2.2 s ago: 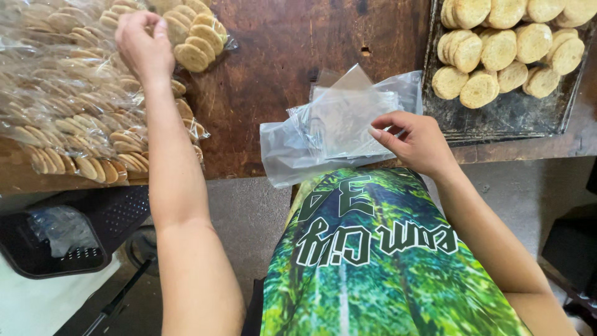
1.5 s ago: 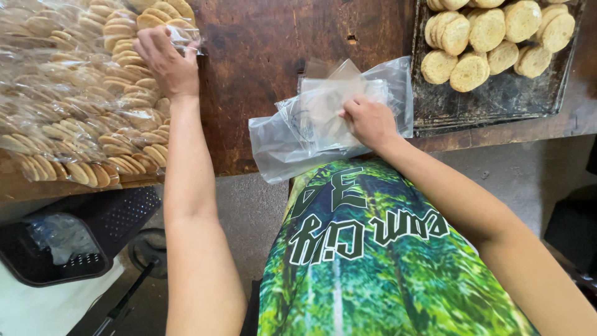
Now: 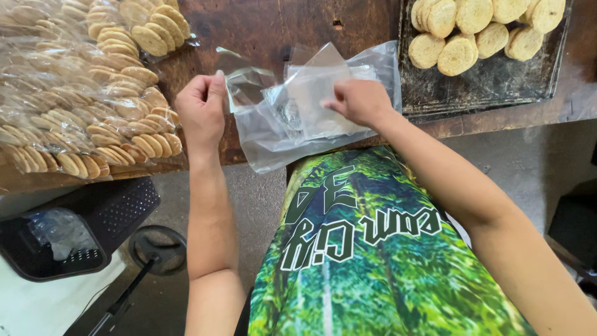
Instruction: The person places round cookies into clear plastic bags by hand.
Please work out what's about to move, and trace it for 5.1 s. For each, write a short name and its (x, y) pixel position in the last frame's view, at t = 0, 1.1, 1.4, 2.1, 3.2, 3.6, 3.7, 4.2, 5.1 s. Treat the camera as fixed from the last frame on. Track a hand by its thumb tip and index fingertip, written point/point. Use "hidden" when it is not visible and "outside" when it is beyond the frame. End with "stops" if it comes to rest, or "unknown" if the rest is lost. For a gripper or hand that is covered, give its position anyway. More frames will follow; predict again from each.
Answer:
small clear plastic bag: (257, 84) (343, 89) (350, 87) (350, 83) (383, 81) (374, 76) (372, 78) (384, 73) (181, 50)
stack of round cookies: (524, 43) (522, 42) (514, 48) (499, 39) (401, 80) (374, 72) (372, 74) (381, 85) (182, 47)
left hand: (230, 79)/(233, 90) (334, 104)/(349, 78) (327, 98)/(341, 72) (327, 94)/(339, 68) (392, 111)/(412, 73) (373, 102)/(390, 51) (373, 96)/(390, 42) (347, 76)/(348, 52) (140, 28)/(142, 31)
right hand: (324, 107)/(342, 100) (513, 49)/(538, 44) (511, 47)/(544, 30) (484, 35)/(509, 31) (404, 81)/(425, 64) (395, 92)/(414, 55) (394, 107)/(394, 72) (431, 55)/(437, 71) (356, 130)/(356, 112)

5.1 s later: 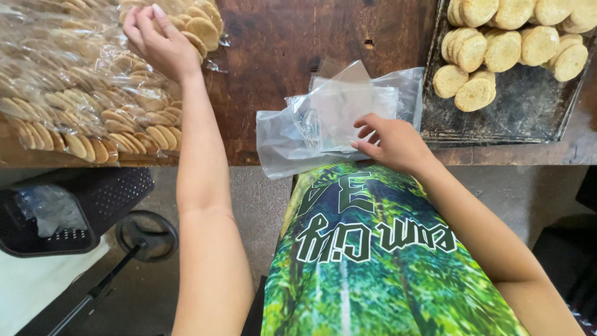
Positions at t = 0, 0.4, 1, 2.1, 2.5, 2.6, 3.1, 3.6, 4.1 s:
small clear plastic bag: (196, 39) (209, 48) stops
stack of round cookies: (198, 36) (210, 47) stops
small clear plastic bag: (347, 117) (342, 116) (365, 104) (375, 116) (380, 115) (385, 96) (364, 105) (362, 99) (363, 83)
stack of round cookies: (475, 93) (475, 93) (475, 93) (475, 93) (475, 93) (475, 93) (475, 93) (457, 113) (460, 114)
left hand: (158, 11)/(158, 14) (164, 7)/(151, 3) (357, 116)/(346, 118) (371, 120)/(359, 127) (379, 123)/(365, 120) (371, 108)/(362, 109) (354, 119)/(371, 93) (348, 112)/(366, 83) (358, 115)/(379, 81)
right hand: (357, 144)/(359, 127) (353, 122)/(364, 126) (367, 115)/(383, 110) (396, 111)/(405, 114) (388, 124)/(392, 127) (402, 115)/(414, 123) (435, 105)/(480, 76) (435, 118)/(459, 107) (447, 119)/(457, 109)

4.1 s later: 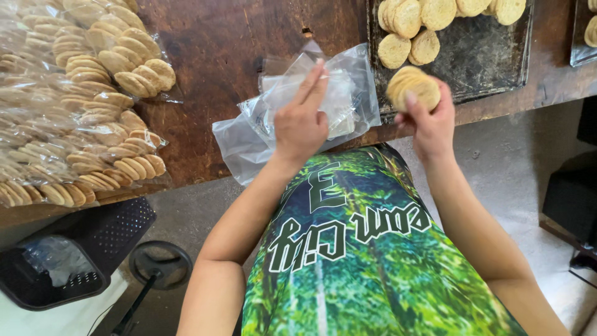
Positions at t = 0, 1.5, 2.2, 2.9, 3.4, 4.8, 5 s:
small clear plastic bag: (312, 79) (334, 101) (141, 91) (164, 96) stops
stack of round cookies: (413, 91) (331, 108) (151, 95) (162, 96) stops
small clear plastic bag: hidden hidden (308, 109) (316, 89) (310, 87) (321, 98) (312, 99)
left hand: (317, 112)/(328, 74) (330, 117)/(326, 88) (123, 79)/(119, 75) (293, 97)/(292, 78) (285, 91)/(278, 78) (312, 118)/(324, 97) (299, 111)/(309, 84)
right hand: (410, 95)/(419, 82) (357, 98)/(381, 103) (320, 123)/(329, 109) (320, 115)/(328, 111) (340, 104)/(348, 112) (370, 96)/(381, 84) (402, 49)/(401, 60)

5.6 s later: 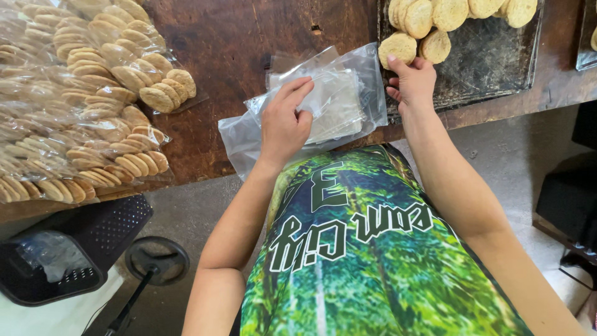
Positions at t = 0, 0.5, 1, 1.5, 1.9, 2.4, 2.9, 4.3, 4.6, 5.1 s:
small clear plastic bag: (317, 98) (316, 98) (343, 80) (338, 86) (349, 92) (316, 115) (165, 101) (173, 102) stops
stack of round cookies: (397, 50) (402, 64) (360, 89) (336, 92) (343, 108) (310, 127) (176, 103) (172, 102) stops
small clear plastic bag: hidden hidden hidden hidden hidden hidden (324, 96) (328, 98) (337, 130) (363, 116)
left hand: (300, 110)/(310, 82) (299, 110)/(307, 84) (338, 110)/(352, 67) (338, 108)/(329, 53) (340, 107)/(329, 69) (303, 115)/(304, 110) (159, 86)/(151, 87) (303, 109)/(295, 119) (336, 123)/(329, 121) (350, 131)/(366, 123)
right hand: (391, 56)/(406, 58) (393, 72)/(417, 63) (352, 101)/(383, 81) (357, 119)/(352, 90) (370, 79)/(393, 87) (350, 102)/(370, 90) (323, 108)/(336, 103) (380, 70)/(372, 88) (343, 129)/(342, 121) (365, 102)/(379, 92)

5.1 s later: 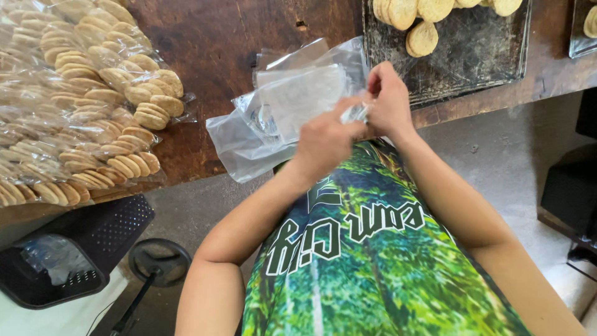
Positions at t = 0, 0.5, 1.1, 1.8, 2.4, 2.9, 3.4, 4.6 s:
small clear plastic bag: (354, 112) (316, 94) (311, 87) (321, 82) (360, 82) (341, 76) (341, 77) (178, 117)
stack of round cookies: (422, 39) (422, 38) (508, 7) (493, 31) (371, 85) (345, 76) (338, 87) (187, 117)
left hand: (341, 128)/(357, 119) (300, 111)/(308, 78) (299, 103)/(301, 67) (311, 101)/(318, 61) (366, 111)/(382, 73) (342, 92)/(328, 43) (337, 96)/(338, 75) (160, 98)/(149, 94)
right hand: (356, 98)/(370, 87) (409, 46)/(443, 31) (501, 12)/outside (477, 42)/(509, 15) (368, 91)/(389, 65) (362, 108)/(371, 94) (366, 66)/(387, 77) (324, 101)/(335, 99)

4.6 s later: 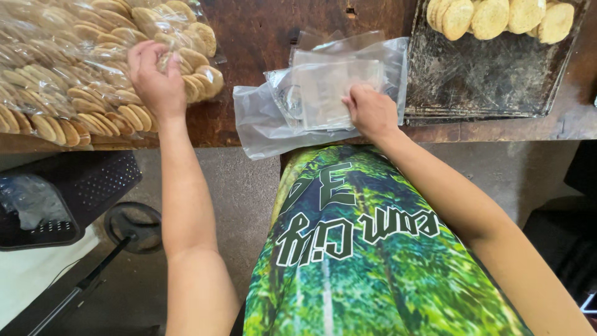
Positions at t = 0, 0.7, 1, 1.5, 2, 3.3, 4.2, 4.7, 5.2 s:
small clear plastic bag: (191, 81) (215, 83) stops
stack of round cookies: (201, 84) (215, 82) stops
small clear plastic bag: (336, 96) (410, 118) (381, 87) (419, 103) (375, 82) (430, 76) (411, 92) (311, 127) (209, 95)
stack of round cookies: (554, 22) (554, 22) (554, 22) (554, 22) (560, 22) (455, 93) (427, 98) (311, 132) (199, 92)
left hand: (177, 57)/(166, 50) (341, 102)/(348, 67) (355, 88)/(350, 97) (408, 111)/(418, 105) (362, 94)/(379, 71) (408, 107)/(441, 69) (387, 78)/(374, 33) (292, 103)/(296, 106) (210, 81)/(183, 79)
right hand: (343, 99)/(354, 100) (415, 94)/(412, 115) (433, 80)/(433, 73) (409, 99)/(425, 101) (544, 35)/(555, 18) (417, 99)/(444, 76) (425, 78)/(447, 96) (332, 117)/(345, 113) (282, 93)/(288, 80)

